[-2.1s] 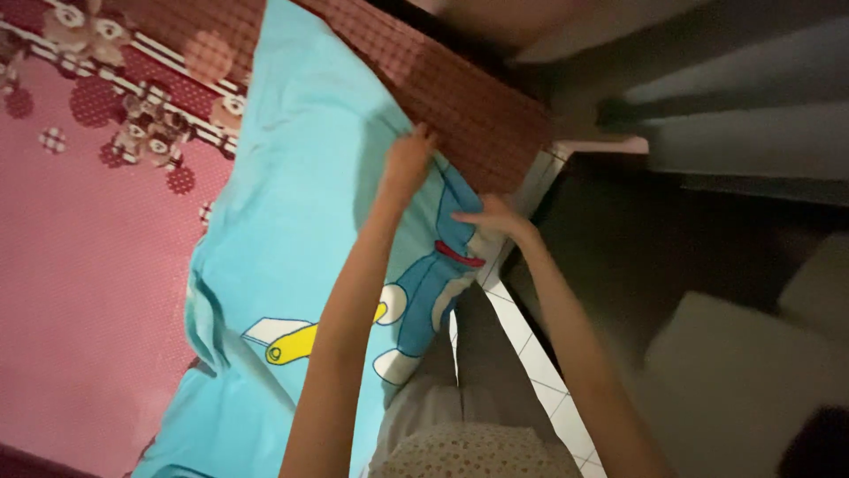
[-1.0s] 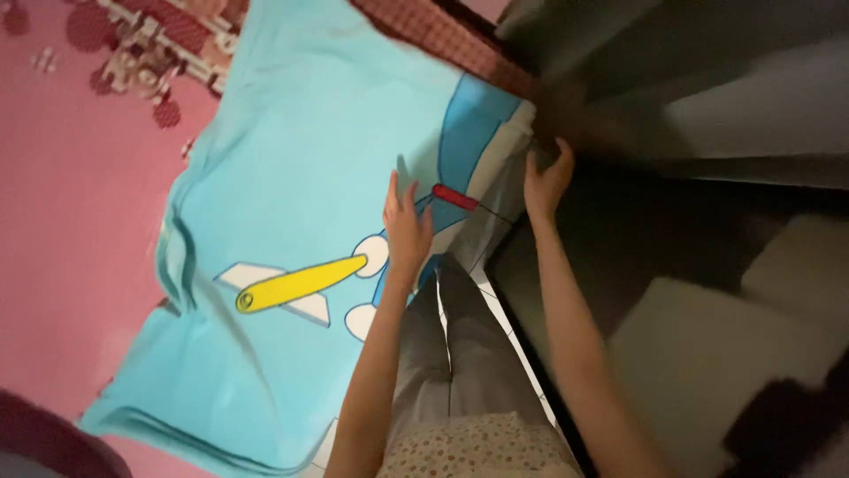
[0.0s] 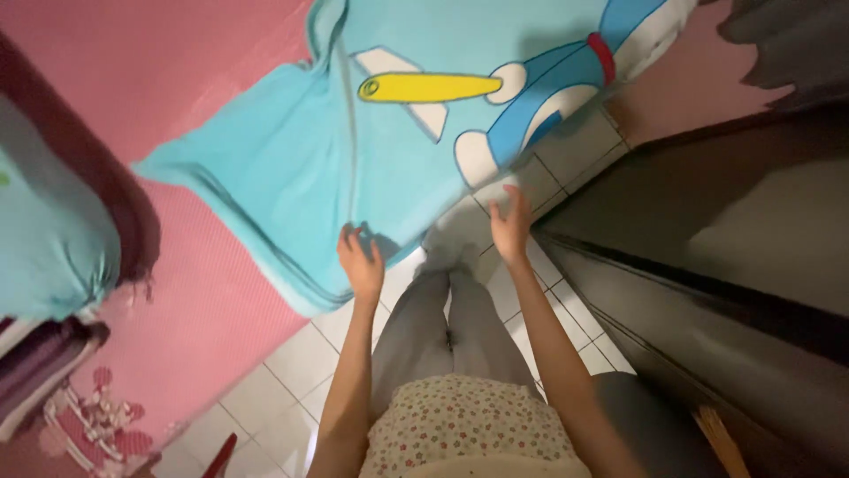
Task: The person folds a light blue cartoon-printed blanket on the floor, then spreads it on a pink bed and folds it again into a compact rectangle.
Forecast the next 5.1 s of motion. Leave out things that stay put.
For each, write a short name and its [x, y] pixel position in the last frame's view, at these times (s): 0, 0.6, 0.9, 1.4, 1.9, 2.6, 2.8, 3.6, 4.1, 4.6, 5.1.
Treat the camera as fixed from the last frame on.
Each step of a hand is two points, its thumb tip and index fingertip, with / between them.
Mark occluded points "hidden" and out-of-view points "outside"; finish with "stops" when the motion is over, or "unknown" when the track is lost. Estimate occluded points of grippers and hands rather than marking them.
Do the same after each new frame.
light blue cartoon-printed blanket: [385, 119] [369, 164] [364, 173] [347, 193] [322, 224] [339, 220] [327, 227] [294, 219] [308, 220] [327, 236] [342, 265]
left hand: [373, 242]/[360, 230] [344, 287]/[308, 299] [335, 289]/[311, 300] [323, 309]/[311, 299] [296, 321]/[288, 314] [318, 311]/[314, 313] [299, 327]/[295, 335] [273, 322]/[275, 320] [251, 326]/[254, 324] [249, 300]/[247, 300] [380, 417]/[376, 384]
right hand: [490, 201]/[506, 186] [450, 281]/[455, 268] [430, 296]/[435, 287] [356, 315]/[355, 310] [339, 336]/[344, 330] [346, 349]/[348, 343] [341, 348]/[341, 342] [320, 320]/[315, 325] [411, 324]/[402, 320] [444, 370]/[437, 367] [421, 392]/[420, 396]

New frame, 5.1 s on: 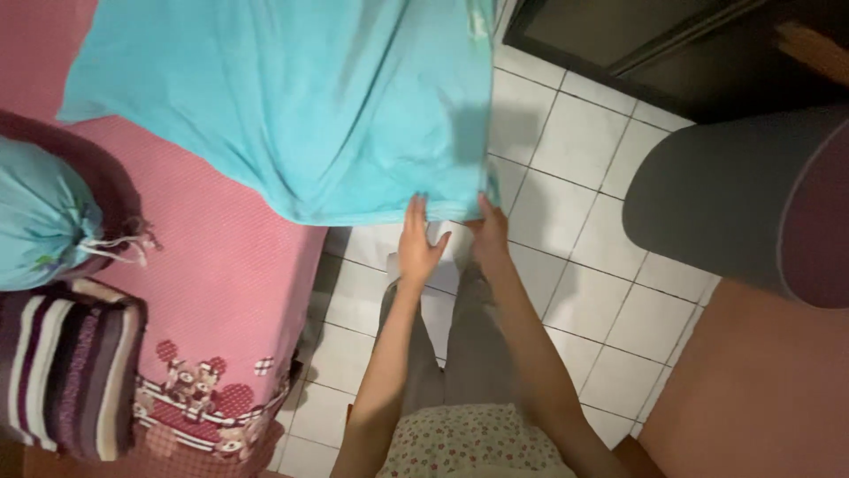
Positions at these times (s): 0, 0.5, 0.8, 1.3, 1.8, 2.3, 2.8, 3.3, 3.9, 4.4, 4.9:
light blue cartoon-printed blanket: [318, 93] [328, 89] [328, 103] [347, 113] [349, 102] [360, 88] [386, 98] [382, 113] [372, 84] [338, 25] [318, 14]
left hand: [449, 232]/[424, 194] [462, 240]/[474, 210] [436, 254]/[440, 229] [406, 266]/[407, 243] [464, 240]/[444, 216] [534, 204]/[547, 186] [553, 220]/[568, 196] [559, 210]/[557, 200] [511, 186]/[519, 194] [444, 125]/[449, 125] [354, 108]/[359, 108]
right hand: [478, 196]/[480, 206] [505, 204]/[505, 221] [534, 192]/[533, 203] [586, 175]/[588, 185] [561, 193]/[593, 168] [559, 199]/[570, 174] [598, 186]/[599, 168] [582, 205]/[583, 163] [537, 163]/[535, 148] [496, 162]/[488, 137] [493, 114]/[500, 114]

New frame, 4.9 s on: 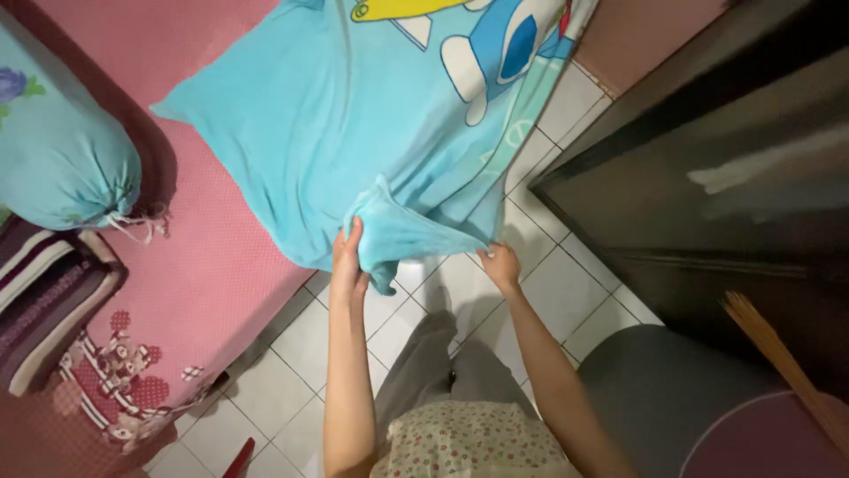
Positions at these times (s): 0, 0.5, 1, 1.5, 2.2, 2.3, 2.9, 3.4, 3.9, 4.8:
light blue cartoon-printed blanket: [371, 133] [379, 90] [389, 60] [374, 14] [410, 27] [408, 30] [416, 10] outside outside outside
left hand: [359, 214]/[365, 212] [335, 161]/[340, 158] [294, 112]/[295, 136] [300, 82]/[266, 73] [388, 46]/[387, 29] [384, 46]/[384, 25] [362, 45]/[358, 29] outside outside outside
right hand: [477, 249]/[484, 251] [502, 216]/[503, 226] [540, 106]/[557, 88] [420, 11]/[418, 3] [473, 67]/[474, 60] [492, 80]/[499, 79] outside outside outside outside

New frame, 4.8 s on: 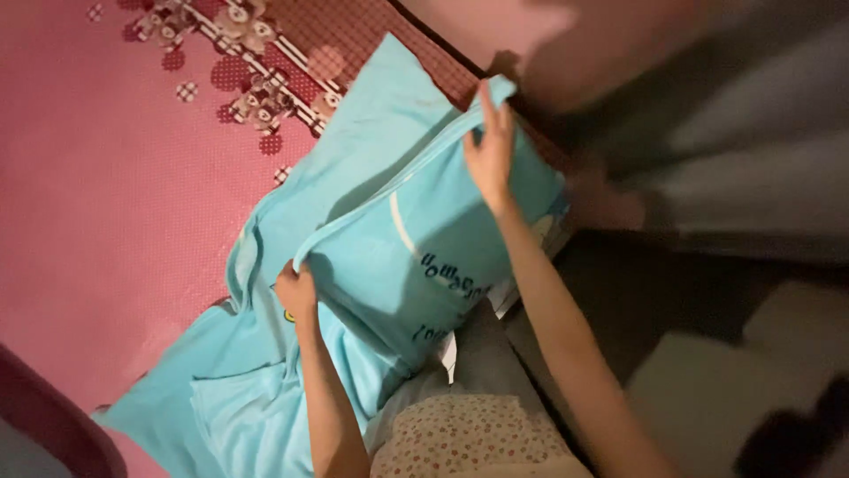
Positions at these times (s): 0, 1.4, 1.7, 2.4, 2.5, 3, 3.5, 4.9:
light blue cartoon-printed blanket: [358, 266] [351, 234] [342, 246] [339, 263] [340, 263] [327, 276] [318, 291] [327, 277]
left hand: [302, 264]/[304, 276] [407, 82]/[395, 82] [412, 100]/[410, 89] [423, 127]/[431, 122] [441, 133]/[438, 121] [369, 138]/[371, 128] [337, 151]/[340, 142] [450, 161]/[446, 169]
right hand: [473, 128]/[484, 84] [453, 139]/[454, 126] [445, 152]/[450, 152] [433, 130]/[444, 120] [436, 138]/[442, 126] [439, 173]/[471, 171] [452, 194]/[457, 181] [450, 168]/[448, 152]

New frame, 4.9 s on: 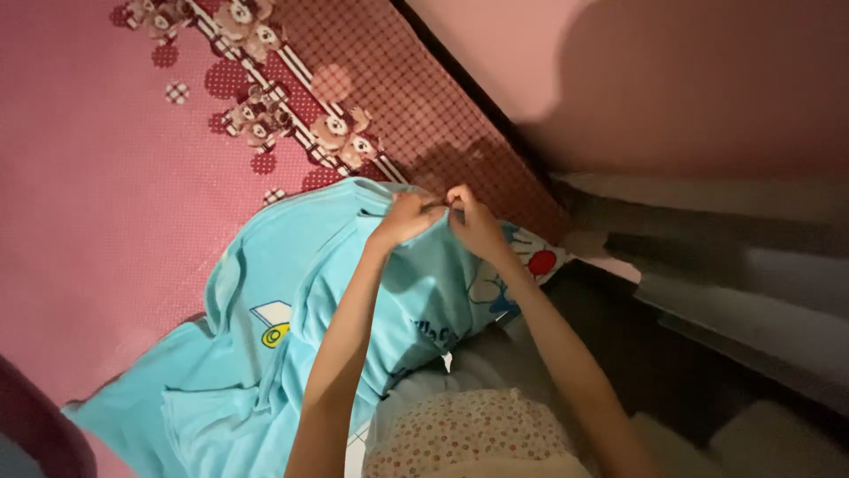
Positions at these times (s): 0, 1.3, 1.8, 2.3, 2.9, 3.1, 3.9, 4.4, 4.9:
light blue cartoon-printed blanket: [305, 319] [342, 300] [342, 297] [345, 302] [344, 300] [343, 297] [327, 344] [266, 368] [252, 392]
left hand: [450, 210]/[444, 212] [365, 168]/[368, 173] [353, 172]/[354, 167] [356, 176]/[353, 173] [354, 173]/[351, 158] [355, 171]/[354, 161] [334, 227]/[342, 220] [252, 294]/[259, 285] [305, 369]/[313, 359]
right hand: [449, 215]/[449, 199] [490, 283]/[501, 264] [534, 277]/[533, 276] [510, 277]/[503, 280] [513, 280]/[518, 263] [517, 271]/[529, 272] [553, 248]/[545, 241] [431, 310]/[442, 287] [430, 378]/[419, 344]

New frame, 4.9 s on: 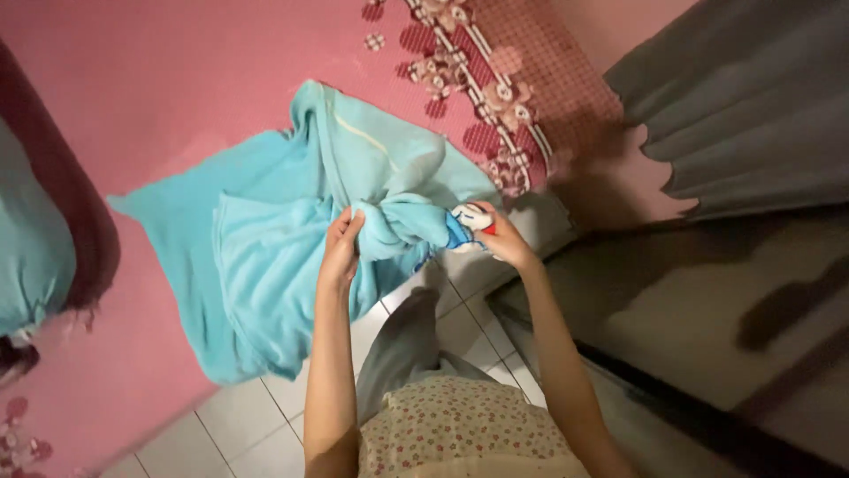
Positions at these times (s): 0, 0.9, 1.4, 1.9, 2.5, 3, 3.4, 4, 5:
light blue cartoon-printed blanket: [312, 219] [293, 301] [275, 404] [353, 407] outside outside outside outside outside
left hand: [362, 210]/[369, 206] [288, 387]/[296, 375] outside/[237, 453] outside/[364, 469] outside [370, 462]/[372, 443] [325, 434]/[330, 438] outside outside
right hand: [473, 238]/[468, 205] [370, 373]/[358, 336] [347, 468]/[342, 454] [463, 449]/[455, 446] outside outside outside outside outside

